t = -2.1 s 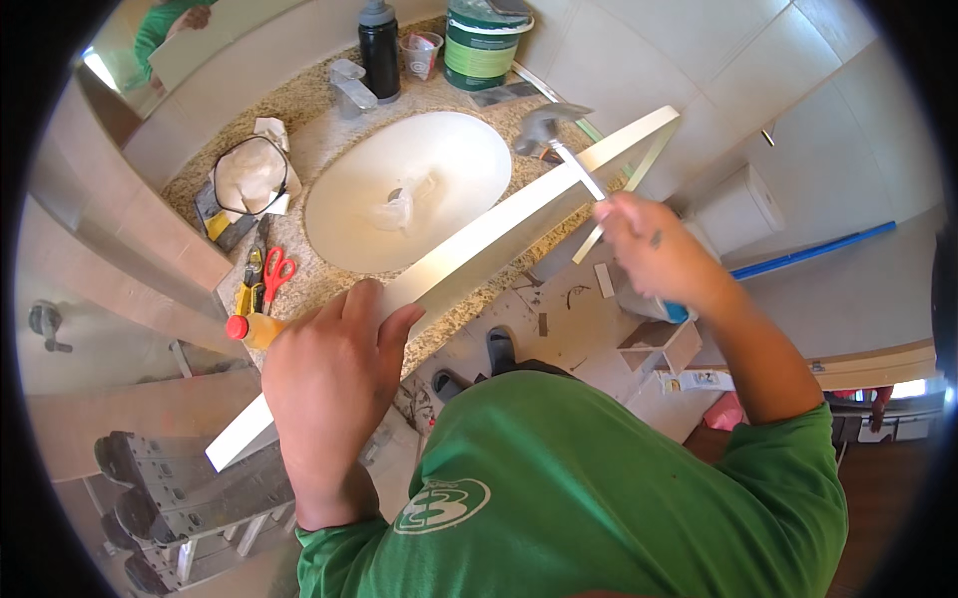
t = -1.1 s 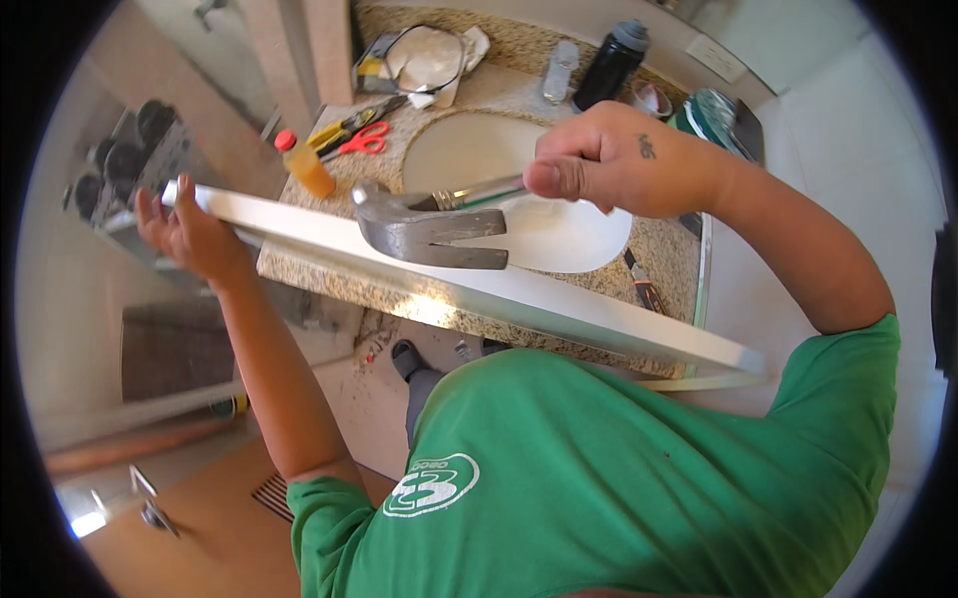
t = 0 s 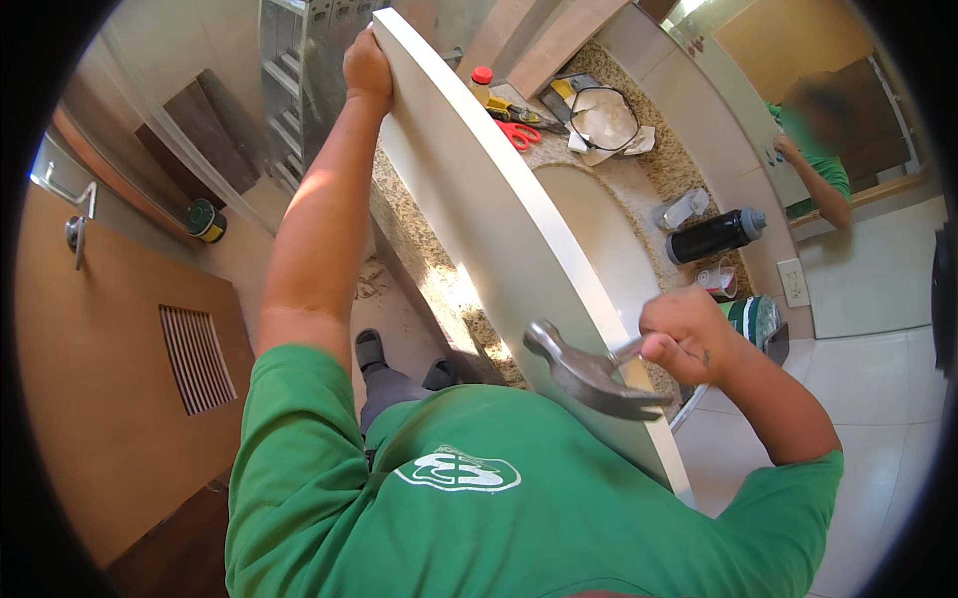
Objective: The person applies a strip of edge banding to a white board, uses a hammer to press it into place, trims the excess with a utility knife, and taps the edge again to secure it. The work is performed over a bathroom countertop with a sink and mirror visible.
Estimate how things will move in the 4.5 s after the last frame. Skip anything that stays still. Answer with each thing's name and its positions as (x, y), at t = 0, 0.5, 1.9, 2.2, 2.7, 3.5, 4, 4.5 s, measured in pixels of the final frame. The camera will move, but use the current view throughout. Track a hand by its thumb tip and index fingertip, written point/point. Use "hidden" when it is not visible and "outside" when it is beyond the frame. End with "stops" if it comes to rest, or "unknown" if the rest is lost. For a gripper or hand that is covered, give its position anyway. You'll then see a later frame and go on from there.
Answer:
claw hammer with blue grip: (632, 351) (520, 134) (505, 71) (457, 28) (407, 4) (438, 31) (523, 107) (633, 354)
white board with edge banding: (509, 262) (526, 253) (523, 217) (515, 203) (502, 189) (510, 196) (518, 207) (522, 245)
left hand: (381, 27)/(388, 33) (392, 30)/(403, 32) (410, 34)/(412, 25) (413, 34)/(417, 28) (412, 32)/(424, 35) (420, 35)/(422, 29) (411, 29)/(414, 27) (393, 33)/(400, 29)
right hand: (633, 348)/(663, 343) (518, 133)/(554, 156) (492, 69)/(532, 102) (446, 33)/(486, 65) (397, 4)/(448, 30) (427, 31)/(479, 60) (500, 103)/(568, 132) (634, 355)/(679, 346)

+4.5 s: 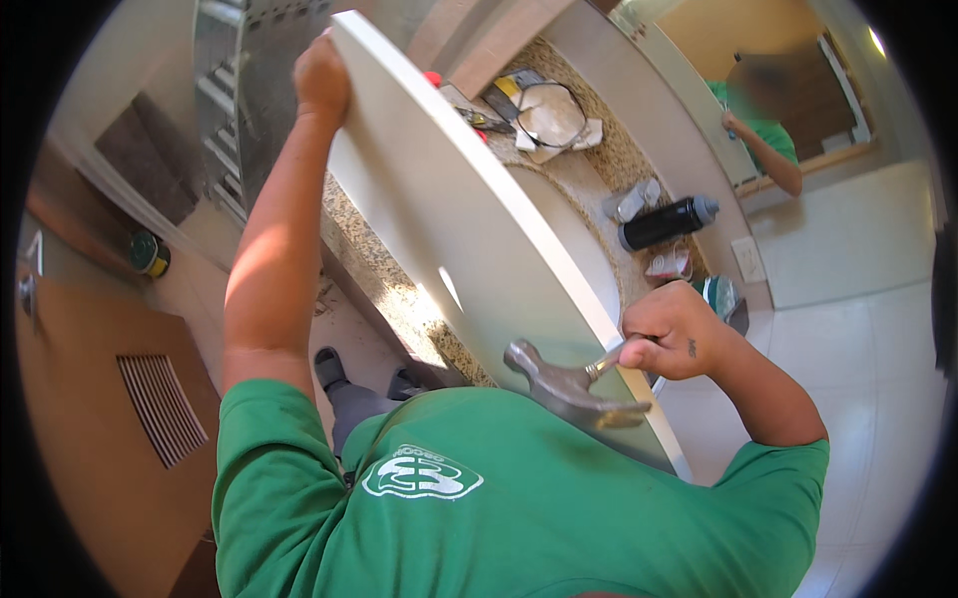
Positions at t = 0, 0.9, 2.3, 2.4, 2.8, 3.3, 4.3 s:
claw hammer with blue grip: (611, 360) (566, 311) (341, 17) (339, 16) (355, 35) (540, 224) outside
white board with edge banding: (479, 254) (450, 272) (446, 209) (446, 208) (448, 207) (462, 207) (486, 207)
left hand: (334, 40)/(340, 35) (318, 41)/(336, 48) (330, 41)/(359, 49) (332, 40)/(361, 51) (340, 35)/(356, 47) (338, 44)/(355, 47) (366, 39)/(373, 39)
right hand: (614, 363)/(653, 345) (584, 324)/(621, 307) (336, 11)/(367, 44) (334, 11)/(366, 44) (352, 29)/(397, 62) (542, 220)/(588, 222) outside

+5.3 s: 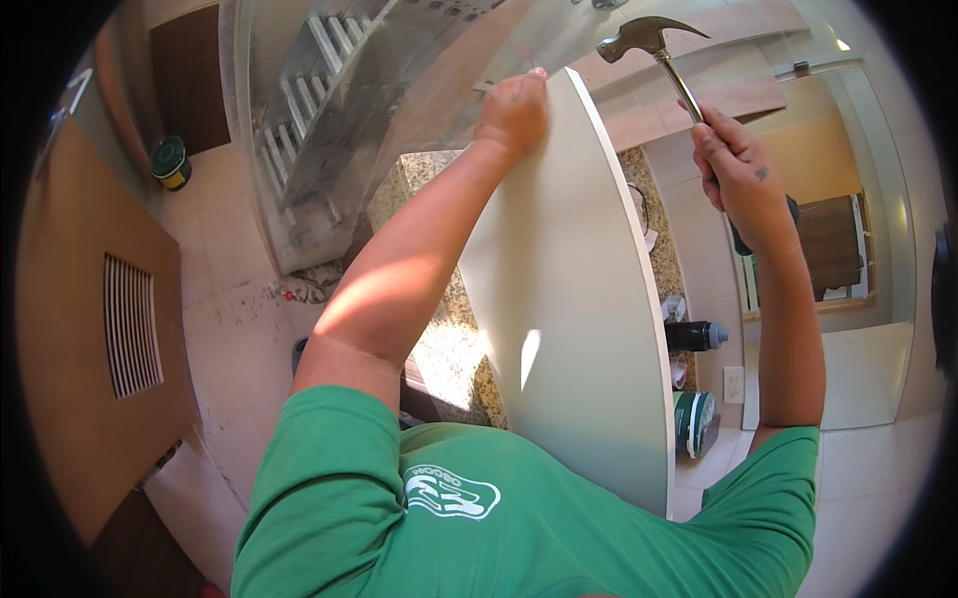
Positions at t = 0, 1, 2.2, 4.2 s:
claw hammer with blue grip: (690, 105) (695, 209) (626, 445) (646, 416)
white board with edge banding: (569, 292) (567, 302) (500, 373) (530, 344)
left hand: (540, 74)/(543, 89) (531, 82)/(530, 84) (513, 42)/(508, 32) (539, 61)/(529, 54)
right hand: (695, 128)/(681, 112) (692, 232)/(683, 202) (619, 438)/(615, 446) (705, 434)/(699, 430)

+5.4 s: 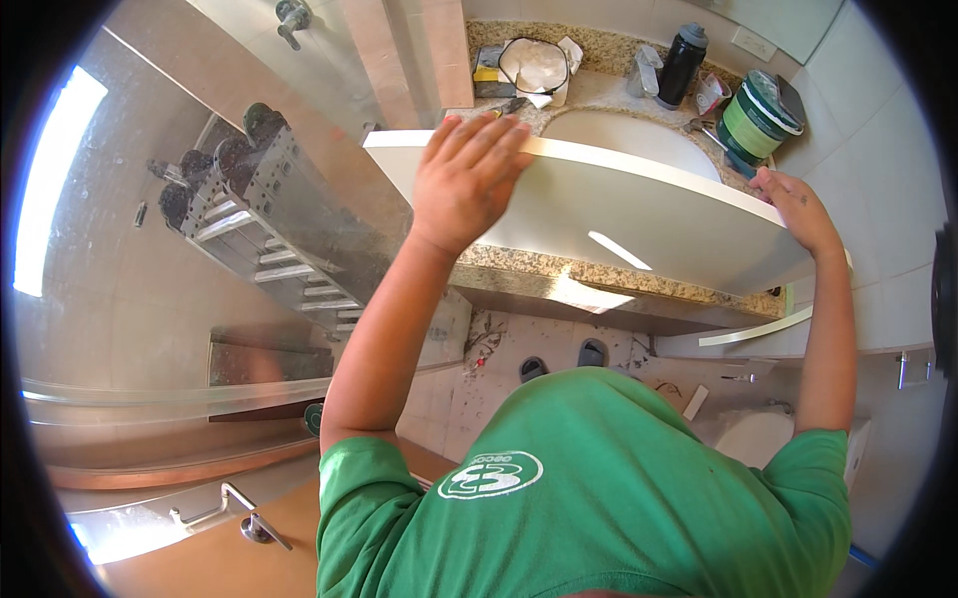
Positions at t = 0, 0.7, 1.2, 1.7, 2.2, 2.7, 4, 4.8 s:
white board with edge banding: (614, 217) (667, 224) (668, 222) (644, 216) (643, 210) (650, 209) (616, 207) (557, 185)
short plywood plank: (449, 52) (449, 52) (449, 52) (449, 52) (449, 52) (449, 52) (449, 52) outside
left hand: (524, 155)/(523, 127) (465, 162)/(470, 130) (552, 188)/(561, 157) (503, 179)/(513, 152) (499, 173)/(515, 165) (498, 165)/(508, 156) (531, 132)/(504, 140) (535, 134)/(500, 137)
right hand: (760, 171)/(759, 191) (746, 167)/(743, 177) (746, 172)/(747, 188) (756, 173)/(753, 199) (752, 172)/(751, 194) (748, 174)/(750, 195) (637, 89)/(644, 91) outside

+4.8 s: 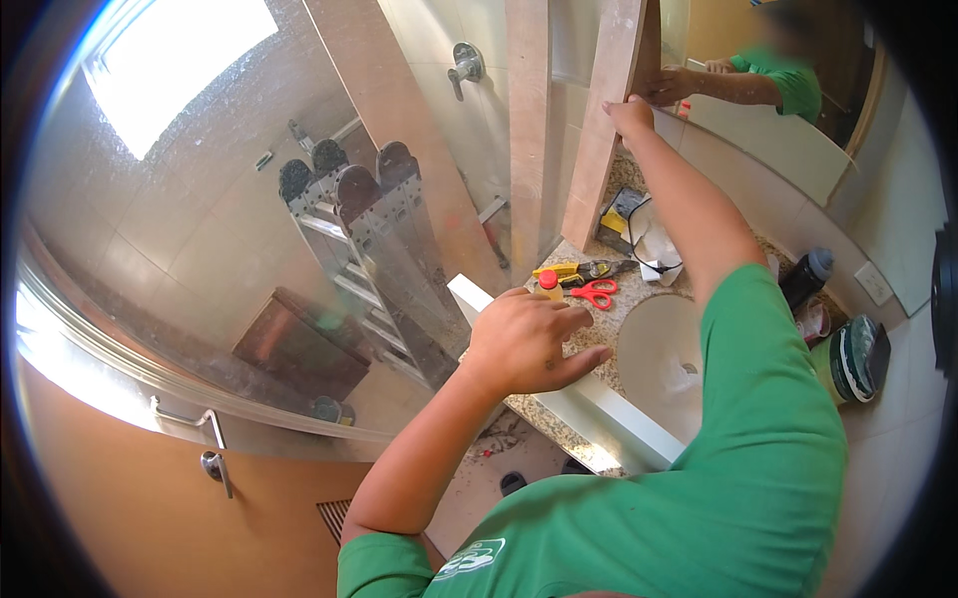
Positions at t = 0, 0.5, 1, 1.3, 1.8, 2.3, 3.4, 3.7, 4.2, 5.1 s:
white board with edge banding: (591, 407) (641, 446) (681, 495) (701, 495) (713, 488) (716, 489) (725, 424) (714, 462) (766, 487) (756, 545)
short plywood plank: (603, 120) (764, 243) hidden outside outside outside outside outside outside (655, 516)
left hand: (600, 351)/(570, 334) (591, 380)/(580, 335) (615, 430)/(637, 387) (683, 458)/(701, 414) (698, 456)/(716, 409) (724, 442)/(753, 400) (666, 351)/(661, 311) (696, 413)/(694, 366) (772, 447)/(729, 384) (844, 493)/(792, 457)

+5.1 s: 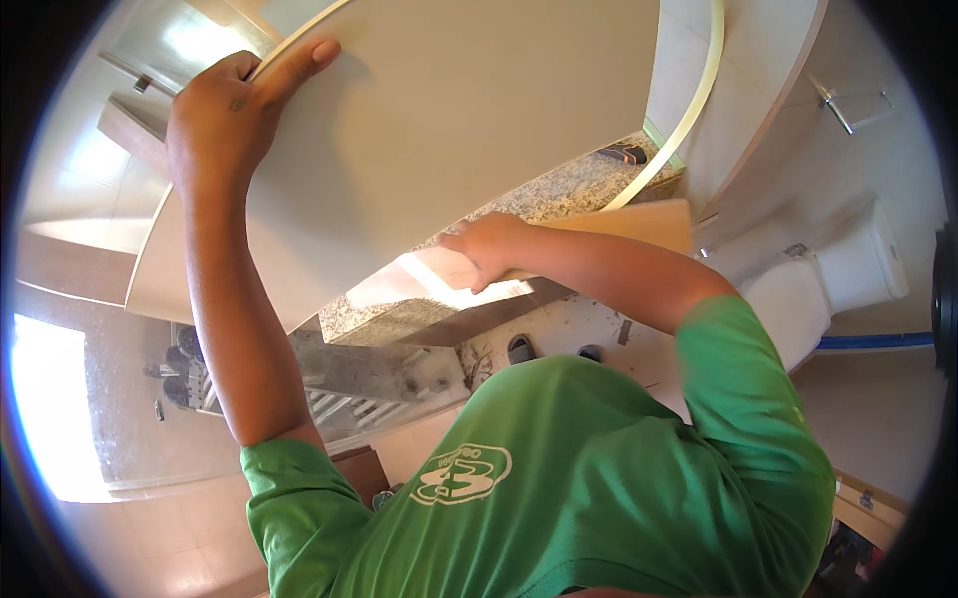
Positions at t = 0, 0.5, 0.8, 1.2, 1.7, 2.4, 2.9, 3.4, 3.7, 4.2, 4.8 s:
white board with edge banding: (434, 127) (437, 114) (437, 114) (432, 119) (469, 188) (513, 268) (512, 280) (490, 269) (475, 255) (462, 214) (441, 172)
short plywood plank: (524, 247) (462, 250) (429, 267) (439, 254) hidden hidden (469, 198) stops
left hand: (327, 50)/(251, 118) (314, 58)/(242, 120) (331, 67)/(253, 123) (324, 77)/(249, 134) (358, 118)/(318, 158) (445, 218)/(432, 247) (447, 241)/(427, 259) (441, 242)/(419, 250) (427, 302)/(434, 258) (403, 268)/(411, 224) (369, 195)/(378, 169)
right hand: (484, 292)/(447, 240) (448, 262)/(421, 234) (444, 258)/(424, 229) (456, 251)/(446, 222) (589, 251)/(556, 234) (596, 291)/(571, 279) (582, 287)/(559, 279) (545, 257)/(524, 260) (529, 240)/(508, 246) (498, 171)/(482, 202) (583, 211)/(575, 216)

